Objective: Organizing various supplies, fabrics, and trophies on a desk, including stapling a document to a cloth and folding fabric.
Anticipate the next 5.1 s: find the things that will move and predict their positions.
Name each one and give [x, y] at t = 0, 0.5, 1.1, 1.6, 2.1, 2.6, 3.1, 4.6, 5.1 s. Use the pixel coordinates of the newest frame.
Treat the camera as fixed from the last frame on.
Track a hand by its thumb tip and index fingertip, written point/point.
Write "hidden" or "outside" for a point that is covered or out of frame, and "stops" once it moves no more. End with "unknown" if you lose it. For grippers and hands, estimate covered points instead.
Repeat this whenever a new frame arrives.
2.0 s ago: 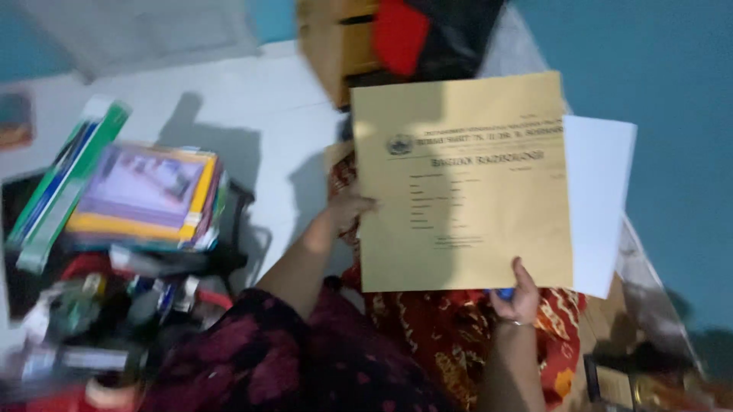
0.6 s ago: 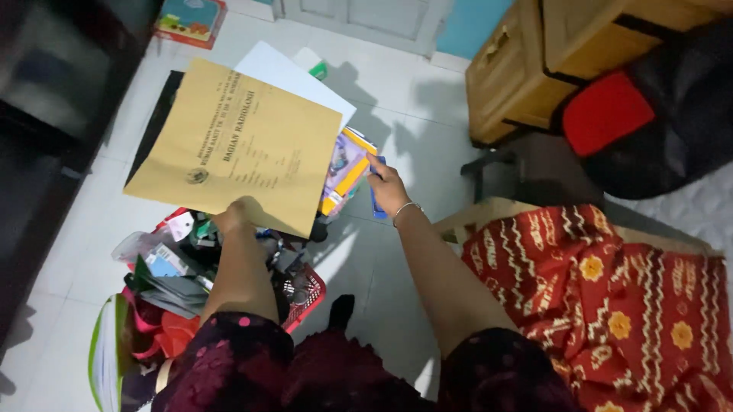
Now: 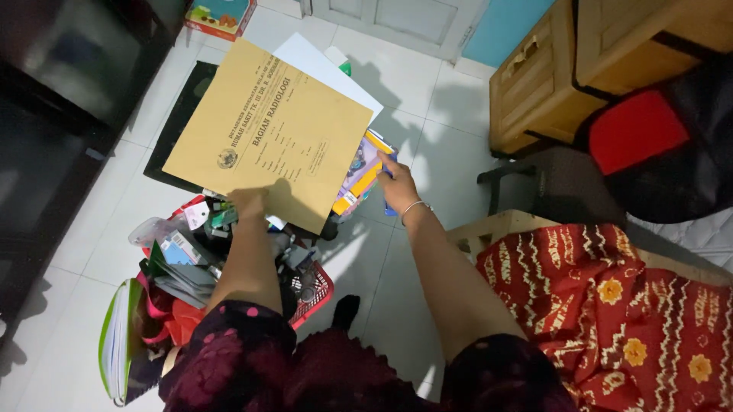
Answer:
tan envelope with white paper: [273, 135] [280, 118] [280, 118] hidden hidden hidden hidden hidden hidden
blue stapler: [389, 201] [504, 189] [544, 277] [701, 235] outside outside outside outside outside
red patterned cloth: [619, 326] [619, 326] [603, 279] stops
left hand: [267, 184]/[245, 176] [396, 146]/[371, 120] [610, 223]/[612, 193] [646, 191]/[656, 181] [681, 200]/[693, 183] [696, 203]/[708, 183] [696, 200]/[706, 183] [696, 195]/[707, 177] [691, 198]/[702, 180]
right hand: [378, 172]/[378, 152] [487, 199]/[485, 183] [536, 289]/[532, 284] [706, 232]/[715, 224] outside outside outside outside outside

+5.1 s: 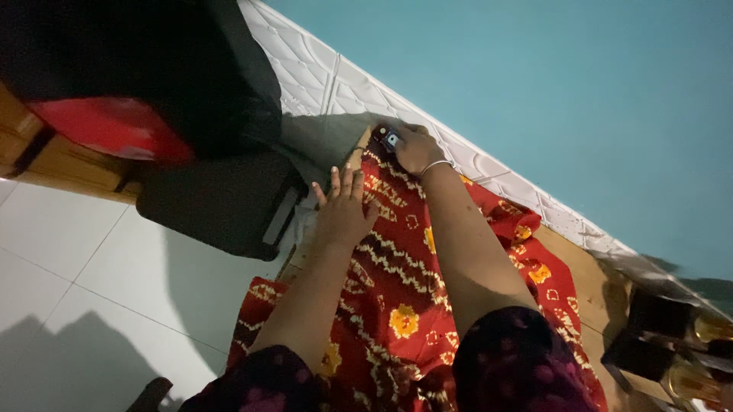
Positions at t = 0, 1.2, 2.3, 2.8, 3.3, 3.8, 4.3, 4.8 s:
blue stapler: [393, 141] [391, 141] [388, 132] [453, 219] [513, 290] [477, 366] [471, 388] [557, 321]
red patterned cloth: [407, 300] [407, 300] [407, 300] [407, 300] [413, 369] [416, 382] stops
left hand: [372, 205]/[358, 174] [376, 202]/[360, 171] [381, 211]/[366, 175] [369, 217]/[364, 214] [410, 385]/[391, 383] [446, 333]/[459, 334] [452, 355]/[468, 357] [400, 364]/[400, 350]
right hand: [397, 143]/[394, 122] [386, 145]/[387, 124] [385, 136]/[393, 119] [460, 207]/[472, 199] [525, 289]/[538, 277] outside/[494, 367] outside/[481, 403] [559, 348]/[577, 334]

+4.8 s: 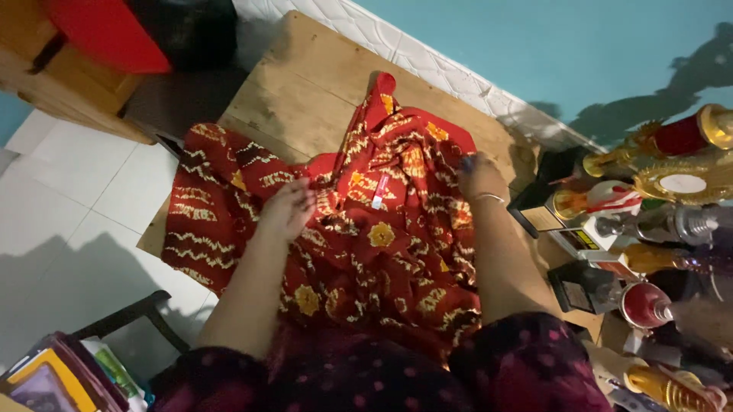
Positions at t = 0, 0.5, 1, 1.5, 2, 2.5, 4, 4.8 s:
blue stapler: [467, 165] [488, 211] stops
red patterned cloth: [344, 235] [344, 235] [344, 235] [344, 235] [344, 235] [356, 242] [322, 200] [337, 161]
small white and pink label: [380, 192] [380, 192] [353, 192] [374, 217] [446, 239] hidden hidden hidden
left hand: [304, 186]/[307, 181] [303, 210]/[312, 205] [327, 206]/[326, 207] [361, 218]/[368, 215] [449, 269]/[475, 250] [414, 344]/[425, 331] [263, 209]/[259, 202] [340, 232]/[319, 170]
right hand: [456, 172]/[472, 159] [407, 183]/[414, 179] [354, 199]/[354, 192] [379, 222]/[376, 221] [458, 250]/[445, 247] [541, 252]/[538, 263] [345, 287]/[358, 289] [393, 195]/[403, 186]

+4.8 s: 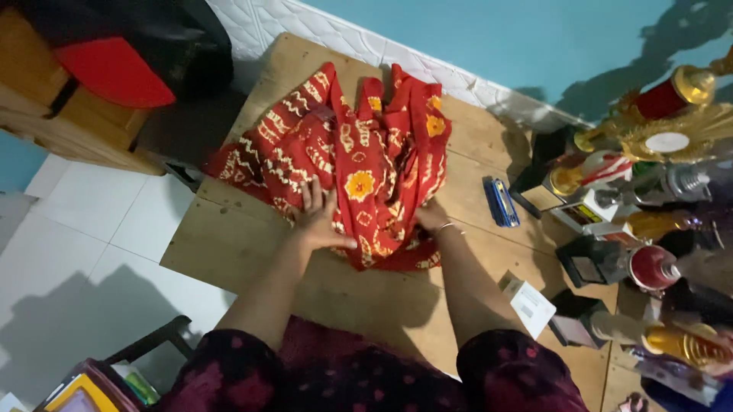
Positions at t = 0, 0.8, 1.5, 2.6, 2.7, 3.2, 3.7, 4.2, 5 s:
red patterned cloth: [349, 172] [366, 197] [326, 189] [330, 20] [377, 67] [248, 49] [211, 35] [219, 77] [209, 63]
small white and pink label: hidden hidden hidden [391, 193] [390, 194] [394, 191] [370, 149] [365, 139] [431, 174]
left hand: [354, 239]/[331, 179] [352, 212]/[348, 208] [272, 191]/[260, 186] [369, 92]/[370, 74] [400, 115]/[407, 105] [253, 66]/[261, 61] [188, 86]/[217, 49] [192, 114]/[191, 88] [400, 161]/[413, 147]
right hand: [407, 201]/[417, 191] [423, 182]/[428, 167] [357, 180]/[356, 179] [391, 194]/[401, 186] [391, 197]/[404, 185] [386, 191]/[400, 186] [364, 146]/[382, 144] [358, 139]/[378, 130] [441, 162]/[422, 147]

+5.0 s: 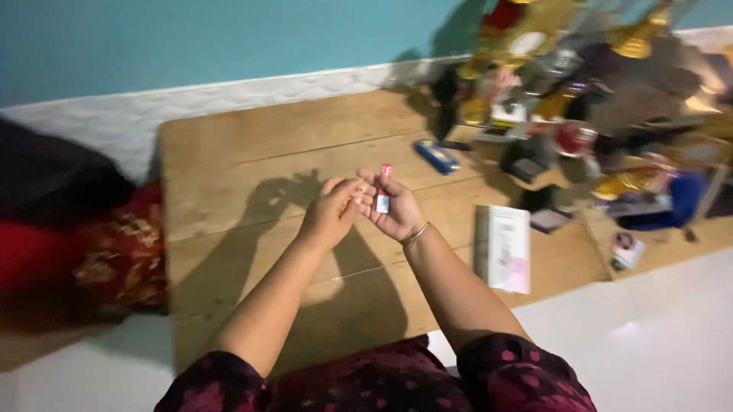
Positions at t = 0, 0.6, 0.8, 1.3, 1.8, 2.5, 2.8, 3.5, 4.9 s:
small white and pink label: [384, 190] [548, 230] [563, 225] [590, 174] [672, 163] outside outside outside [706, 65]
left hand: [353, 200]/[355, 182] [518, 219]/[517, 215] [526, 207]/[529, 208] [573, 172]/[574, 173] [638, 152]/[635, 158] outside/[730, 39] outside outside [697, 61]/[688, 58]
right hand: [384, 174]/[361, 174] [548, 217]/[527, 210] [565, 211]/[543, 200] [602, 187]/[592, 170] [710, 150]/[715, 136] outside outside outside outside

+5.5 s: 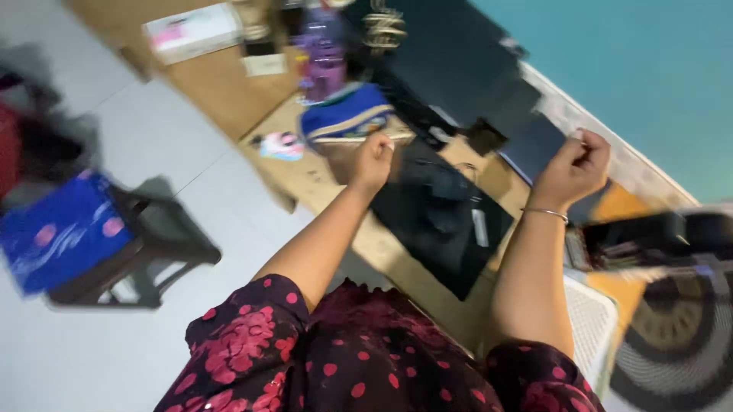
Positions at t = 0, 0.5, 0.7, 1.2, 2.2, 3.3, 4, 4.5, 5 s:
blue patterned cloth: [63, 232] [63, 232] [63, 232] [63, 232] [192, 98] outside outside outside outside
left hand: [391, 145]/[390, 146] [140, 142]/[144, 139] [95, 166]/[99, 164] [115, 170]/[80, 164] [63, 24]/[66, 10] outside outside outside outside
right hand: [583, 134]/[580, 139] [264, 93]/[264, 92] [203, 98]/[204, 96] [153, 110]/[155, 107] [171, 27]/outside outside outside outside outside

